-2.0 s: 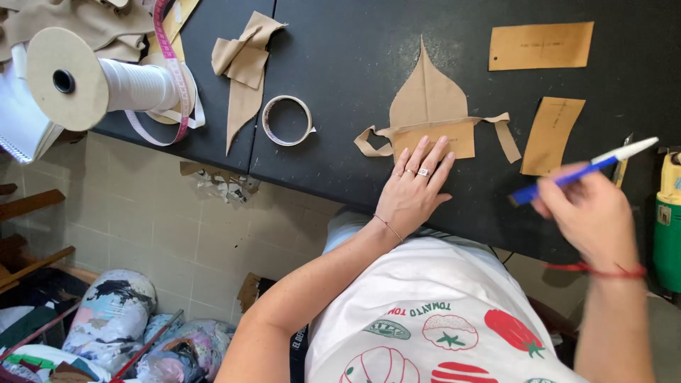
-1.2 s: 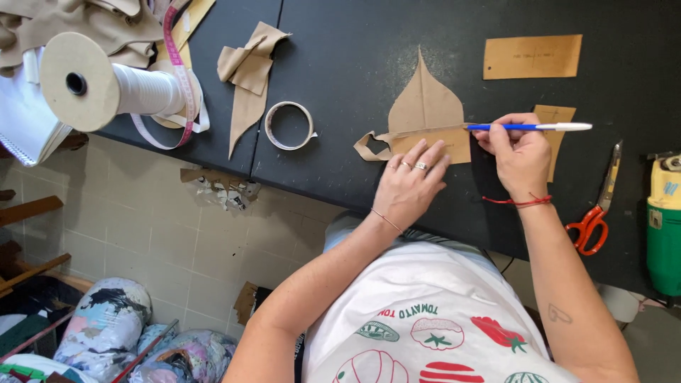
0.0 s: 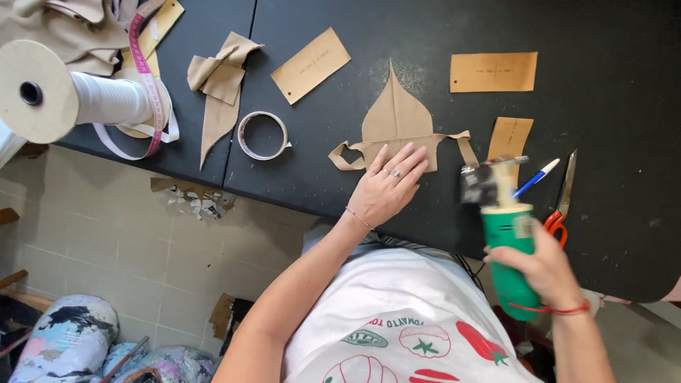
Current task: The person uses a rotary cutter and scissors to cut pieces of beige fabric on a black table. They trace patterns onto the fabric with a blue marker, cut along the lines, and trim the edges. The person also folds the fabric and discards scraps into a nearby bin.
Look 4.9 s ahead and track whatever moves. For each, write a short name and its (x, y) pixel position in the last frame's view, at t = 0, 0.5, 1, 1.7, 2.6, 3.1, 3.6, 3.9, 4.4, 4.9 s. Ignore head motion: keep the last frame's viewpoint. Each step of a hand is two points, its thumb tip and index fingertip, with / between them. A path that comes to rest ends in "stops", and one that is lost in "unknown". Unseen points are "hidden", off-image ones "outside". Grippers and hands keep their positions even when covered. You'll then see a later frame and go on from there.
green electric rotary cutter: (507, 234) (448, 217) (451, 206) (446, 180) (472, 127) (455, 126) (431, 129) (415, 129) (400, 130) (389, 131)
beige fabric panel: (398, 130) (398, 130) (398, 130) (394, 134) (394, 133) (391, 135) (387, 138) (389, 144) (392, 148) (396, 150)
left hand: (417, 179)/(428, 161) (410, 175)/(416, 166) (411, 175)/(418, 167) (408, 173)/(414, 165) (404, 185)/(422, 169) stops
right hand: (493, 253)/(502, 227) (431, 229)/(458, 219) (434, 220)/(462, 206) (427, 191)/(455, 181) (505, 153)/(488, 117) (487, 149)/(468, 115) (461, 151)/(445, 118) (445, 152)/(431, 119) (431, 151)/(418, 120) (418, 152)/(409, 122)

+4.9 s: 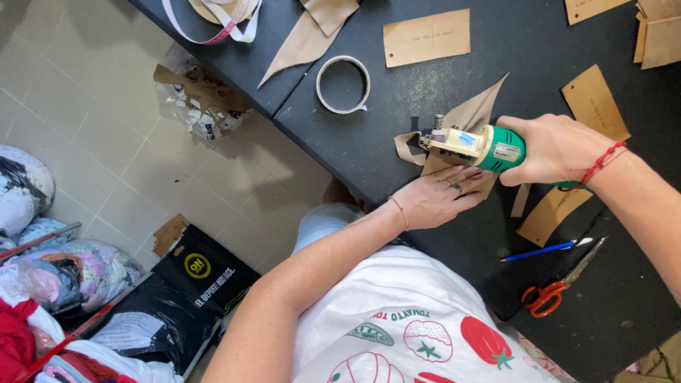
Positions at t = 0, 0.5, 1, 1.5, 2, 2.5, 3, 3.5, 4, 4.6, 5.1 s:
green electric rotary cutter: (481, 147) (497, 147) (605, 211) (678, 330) outside (613, 358) stops
red-handled scissors: (561, 284) (561, 284) (561, 284) (561, 284) (561, 284) (563, 287) (503, 236) (433, 235) (417, 220) (415, 212) (417, 215)
beige fabric panel: (460, 165) (464, 173) (471, 148) (473, 162) (476, 168) (456, 125) (360, 161) (373, 153) (376, 156) (373, 178) (375, 179)
left hand: (458, 202)/(482, 195) (413, 159)/(405, 154) (417, 131)/(412, 133) (503, 178)/(522, 171) (517, 186)/(518, 185) (466, 115)/(457, 101) (357, 183)/(329, 156) (379, 150)/(365, 131) (384, 168)/(367, 158) (389, 182)/(383, 156) (388, 185)/(387, 152)
right hand: (505, 182)/(506, 148) (507, 186)/(507, 154) (557, 247)/(556, 202) (573, 311)/(625, 328) (584, 317)/(640, 345) (540, 306)/(556, 294) (488, 246)/(496, 239) (421, 262)/(425, 248) (404, 246)/(407, 230) (402, 249)/(408, 216) (405, 248)/(413, 217)

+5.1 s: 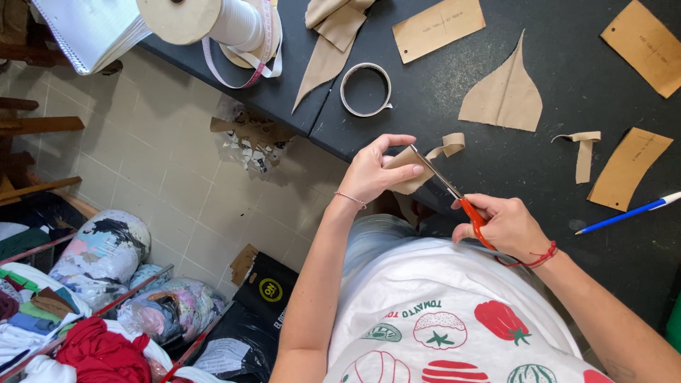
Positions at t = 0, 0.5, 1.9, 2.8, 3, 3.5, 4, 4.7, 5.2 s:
red-handled scissors: (460, 199) (509, 159) (560, 248) (566, 231) (570, 227) (563, 230) (545, 218) (554, 209) (568, 192)
beige fabric panel: (409, 171) (454, 186) (461, 130) (495, 144) (491, 141) (501, 150) (513, 156) (509, 166) (521, 154)
left hand: (421, 173)/(414, 143) (470, 201)/(473, 148) (467, 126)/(475, 109) (507, 163)/(517, 131) (503, 160)/(511, 124) (514, 173)/(522, 136) (534, 187)/(542, 160) (523, 195)/(538, 168) (529, 191)/(533, 180)
right hand: (453, 234)/(457, 203) (462, 194)/(490, 176) (594, 286)/(519, 277) (633, 264)/(507, 246) (647, 260)/(513, 249) (633, 266)/(511, 252) (571, 258)/(510, 236) (623, 234)/(508, 227) (646, 214)/(516, 211)

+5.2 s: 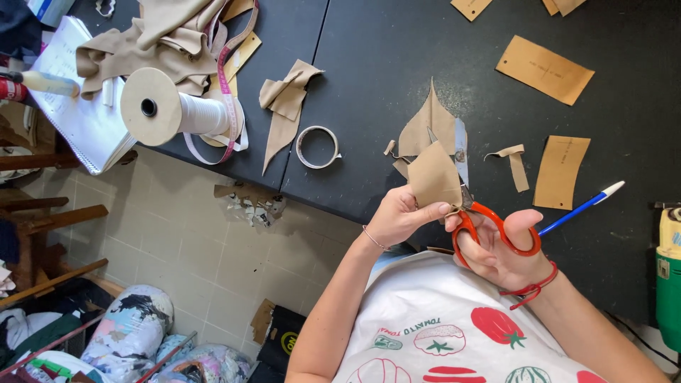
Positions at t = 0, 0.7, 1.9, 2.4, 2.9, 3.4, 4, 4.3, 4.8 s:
red-handled scissors: (469, 204) (492, 189) (599, 233) stops
rectangular cardboard pattern: (355, 95) (355, 95) (355, 95) (355, 95) (464, 202) (462, 193) outside outside hidden
beige fabric panel: (434, 178) (439, 187) (372, 181) (450, 235) (456, 198) (454, 199) outside (422, 5) (422, 5)
small beige fabric strip: (515, 163) (515, 163) (515, 163) (515, 163) (515, 163) (515, 163) (515, 163) (515, 163) (497, 155)
curled beige fabric strip: (400, 165) (400, 165) (400, 165) (400, 165) (400, 165) (400, 165) (400, 165) (400, 165) (411, 174)
left hand: (448, 207)/(449, 198) (449, 203)/(453, 173) (376, 175)/(375, 158) (460, 237)/(456, 218) (437, 203)/(421, 193) (439, 206)/(429, 174) outside (415, 44)/(419, 30) (415, 180)/(408, 118)
right hand: (536, 211)/(445, 226) (498, 227)/(471, 211) (498, 209)/(496, 183) (467, 231)/(466, 202) (482, 200)/(498, 186) (490, 199)/(490, 188) (541, 107)/(557, 87) (573, 145)/(578, 135) (492, 162)/(502, 144)

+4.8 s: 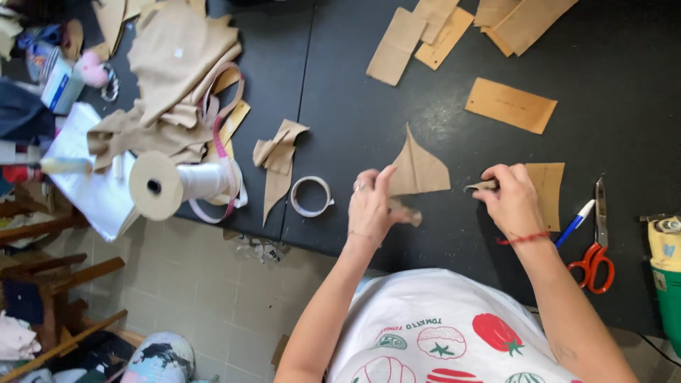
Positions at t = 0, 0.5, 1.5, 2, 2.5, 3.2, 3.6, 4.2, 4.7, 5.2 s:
leaf-shaped beige fabric offcut: (417, 168) (370, 202) hidden hidden hidden hidden hidden hidden hidden hidden
small beige fabric strip: (482, 186) (383, 187) hidden hidden hidden hidden hidden hidden hidden hidden
curled beige fabric strip: (402, 214) (373, 206) hidden hidden hidden hidden hidden hidden hidden hidden
irregular beige fabric scrap: (275, 152) (275, 152) (272, 183) (389, 202) (419, 209) (419, 213) (364, 237) hidden hidden hidden
long pointed beige fabric piece: (276, 185) (276, 185) (276, 185) (276, 185) (276, 185) (276, 185) (276, 185) (264, 169) (297, 230) (386, 238)
left hand: (407, 219)/(392, 164) (374, 209)/(370, 194) (233, 222)/(284, 201) (361, 200)/(359, 184) (383, 214)/(377, 211) (382, 225)/(380, 222) (334, 258)/(344, 256) (223, 266)/(221, 252) (309, 232)/(303, 224) (385, 245)/(384, 233)
right hand: (478, 194)/(485, 176) (379, 206)/(374, 189) (277, 193)/(284, 180) (422, 223)/(425, 191) (487, 227)/(484, 211) (454, 223)/(463, 212) (414, 222)/(420, 213) (282, 133)/(286, 134) (311, 235)/(324, 215) (402, 239)/(401, 237)

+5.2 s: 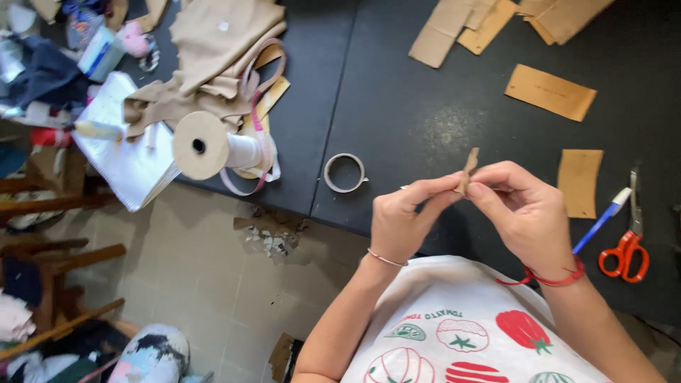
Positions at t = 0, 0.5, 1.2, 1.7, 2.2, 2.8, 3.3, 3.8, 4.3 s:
rectangular cardboard pattern: (550, 93) (550, 93) (550, 93) (550, 93) (550, 93) (527, 107) (440, 170) (508, 137) (505, 134)
long pointed beige fabric piece: (466, 179) (459, 207) (442, 173) (436, 178) (446, 165) (446, 165) (446, 165) (460, 167) (454, 170)
left hand: (456, 193)/(459, 179) (409, 193)/(416, 198) (415, 152)/(416, 151) (405, 164)/(410, 166) (465, 186)/(455, 151) (378, 177)/(383, 158) (378, 185)/(390, 174) (429, 173)/(410, 149) (429, 176)/(410, 176)
right hand: (472, 190)/(470, 188) (526, 212)/(530, 224) (489, 173)/(490, 172) (466, 193)/(469, 193) (613, 138)/(596, 123) (551, 114)/(559, 105) (465, 183)/(462, 160) (526, 162)/(537, 144) (565, 179)/(587, 184)

